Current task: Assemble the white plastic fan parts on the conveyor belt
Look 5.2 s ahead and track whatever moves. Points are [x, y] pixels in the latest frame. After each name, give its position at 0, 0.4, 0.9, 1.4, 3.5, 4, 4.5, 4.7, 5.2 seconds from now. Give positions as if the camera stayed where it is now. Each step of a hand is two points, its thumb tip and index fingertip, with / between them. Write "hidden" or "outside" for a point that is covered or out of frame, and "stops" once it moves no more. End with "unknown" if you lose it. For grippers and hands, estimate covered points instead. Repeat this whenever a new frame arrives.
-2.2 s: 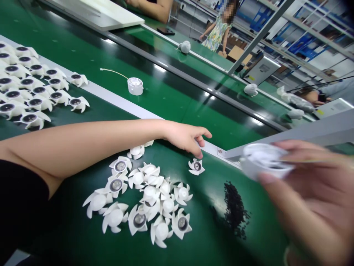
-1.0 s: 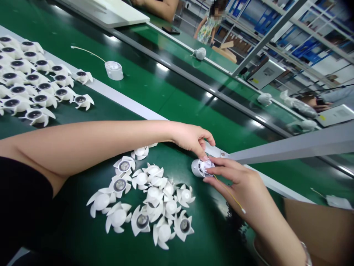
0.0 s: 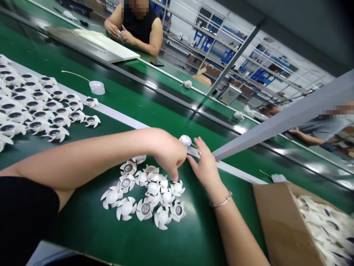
white round fan housing with wire: [185, 140] [124, 99] stops
white round fan housing with wire: [279, 178] [279, 178] [279, 178] [279, 178] hidden [192, 176] [187, 172] [159, 126] [159, 126]
white fan impeller: [177, 188] [180, 191] [189, 181] [188, 182] [190, 177] hidden hidden hidden hidden
white fan impeller: hidden [150, 145] [150, 145] [150, 145] [150, 145] [150, 145] [150, 145] [149, 148] [171, 150]
left hand: [179, 181]/[170, 172] [178, 193]/[184, 192] [184, 183]/[190, 184] [181, 188]/[188, 177] [200, 170]/[195, 164] [193, 172]/[193, 164] [166, 148]/[169, 141] [149, 143]/[152, 134] [167, 155]/[171, 153]
right hand: [191, 157]/[193, 143] [214, 197]/[212, 203] [207, 197]/[206, 205] [198, 182]/[198, 187] unknown

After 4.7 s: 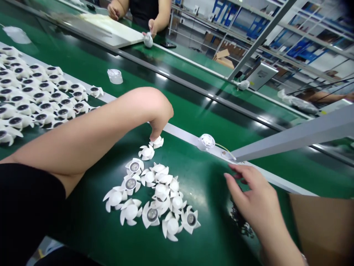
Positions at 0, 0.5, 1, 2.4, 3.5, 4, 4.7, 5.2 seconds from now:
white round fan housing with wire: hidden hidden [307, 178] [307, 178] [307, 178] [284, 173] [261, 168] [204, 177]
white fan impeller: [157, 142] [183, 145] hidden [202, 180] [203, 181] [202, 181] [201, 179] hidden
left hand: [157, 136]/[160, 125] [178, 150]/[183, 148] [200, 153]/[201, 158] [196, 186]/[205, 181] [208, 180]/[207, 181] [206, 182]/[205, 178] [211, 180]/[207, 174] [207, 180]/[209, 166]
right hand: [227, 175]/[228, 166] [235, 204]/[234, 213] [224, 206]/[222, 217] [208, 181]/[209, 186] [263, 169]/[263, 166] [270, 157]/[287, 157] [256, 173]/[266, 170] [211, 187]/[205, 181]

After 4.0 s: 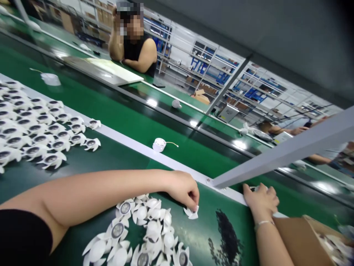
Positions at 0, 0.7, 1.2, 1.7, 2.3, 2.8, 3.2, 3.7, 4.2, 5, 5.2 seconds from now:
white round fan housing with wire: [254, 199] [238, 195] [197, 207] [199, 218] [140, 131] stops
white fan impeller: [182, 258] [182, 258] hidden hidden hidden [193, 211] [195, 206] [194, 205] [194, 205] [194, 214] [195, 212]
left hand: [195, 213]/[194, 208] [199, 211]/[196, 204] [196, 210]/[197, 195] [197, 211]/[189, 196] [180, 265]/[190, 261] [193, 228]/[199, 213] [192, 218]/[203, 208] [192, 216]/[202, 206] [191, 215]/[202, 205] [188, 222]/[202, 210] [187, 221]/[203, 209]
right hand: [245, 183]/[258, 182] [233, 200]/[240, 197] [200, 218]/[194, 212] [198, 222]/[191, 218] [224, 226]/[223, 233] [217, 238]/[214, 248] [216, 234]/[215, 245] [219, 238]/[216, 249] [217, 227]/[216, 236] [199, 212]/[196, 213] [197, 220]/[194, 221]

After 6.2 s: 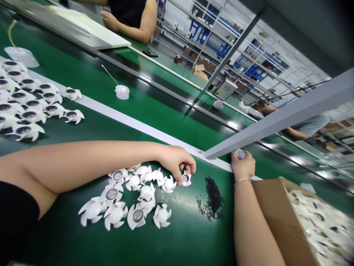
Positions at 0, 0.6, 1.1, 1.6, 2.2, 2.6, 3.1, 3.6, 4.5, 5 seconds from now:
white round fan housing with wire: [240, 154] [214, 165] [190, 170] [189, 173] [91, 84] stops
white fan impeller: [169, 184] [169, 184] [169, 184] [169, 184] [171, 184] [176, 180] [182, 165] [186, 174] stops
left hand: [180, 186]/[194, 175] [182, 185]/[195, 172] [191, 177]/[195, 165] [189, 175]/[188, 163] [166, 191]/[179, 184] [173, 184]/[179, 184] [181, 175]/[185, 172] [184, 185]/[195, 169] [181, 185]/[200, 169] [180, 183]/[198, 168]
right hand: [233, 153]/[245, 153] [210, 178]/[221, 175] [192, 182]/[189, 178] [192, 182]/[188, 178] [209, 175]/[208, 176] [204, 196]/[200, 201] [203, 195]/[203, 204] [198, 182]/[198, 185] [188, 180]/[187, 179] [219, 169]/[218, 167]

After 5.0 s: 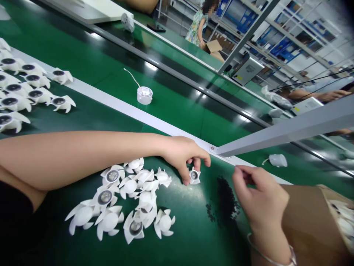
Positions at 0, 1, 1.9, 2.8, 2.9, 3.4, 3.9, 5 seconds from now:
white round fan housing with wire: [278, 160] [264, 153] [211, 177] [196, 164] [202, 161] [194, 163] [196, 165] [203, 120]
white fan impeller: [194, 176] [195, 172] [194, 171] [191, 164] [190, 163] hidden hidden hidden
white fan impeller: [163, 177] [163, 177] [163, 177] [163, 177] [163, 177] [163, 177] [163, 177] [179, 174]
left hand: [187, 185]/[208, 168] [189, 184]/[207, 166] [187, 188]/[216, 163] [182, 171]/[205, 159] [182, 171]/[206, 157] [200, 164]/[204, 151] [199, 162]/[194, 151] [174, 176]/[179, 178]
right hand: [237, 171]/[235, 168] [287, 156]/[275, 154] [269, 165]/[257, 171] [199, 172]/[202, 168] [203, 172]/[208, 166] [200, 172]/[197, 166] [197, 171]/[196, 167] [219, 198]/[219, 207]

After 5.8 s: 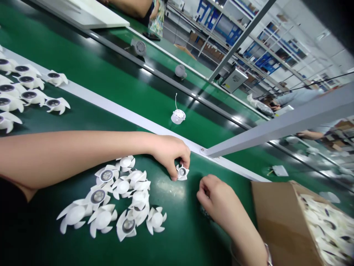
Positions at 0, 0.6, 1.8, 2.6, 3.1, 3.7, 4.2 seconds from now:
white round fan housing with wire: [280, 171] [280, 171] [280, 171] [250, 151] [245, 150] [191, 171] hidden
left hand: [175, 180]/[185, 171] [173, 183]/[182, 174] [174, 182]/[184, 173] [175, 182]/[185, 172] [176, 181]/[186, 172] [171, 172]/[180, 155] [166, 170]/[175, 161]
right hand: [204, 188]/[204, 194] [184, 177]/[183, 179] [236, 162]/[235, 163] [236, 151]/[234, 151] [269, 149]/[269, 148] [199, 143]/[195, 142] [173, 146]/[170, 143]

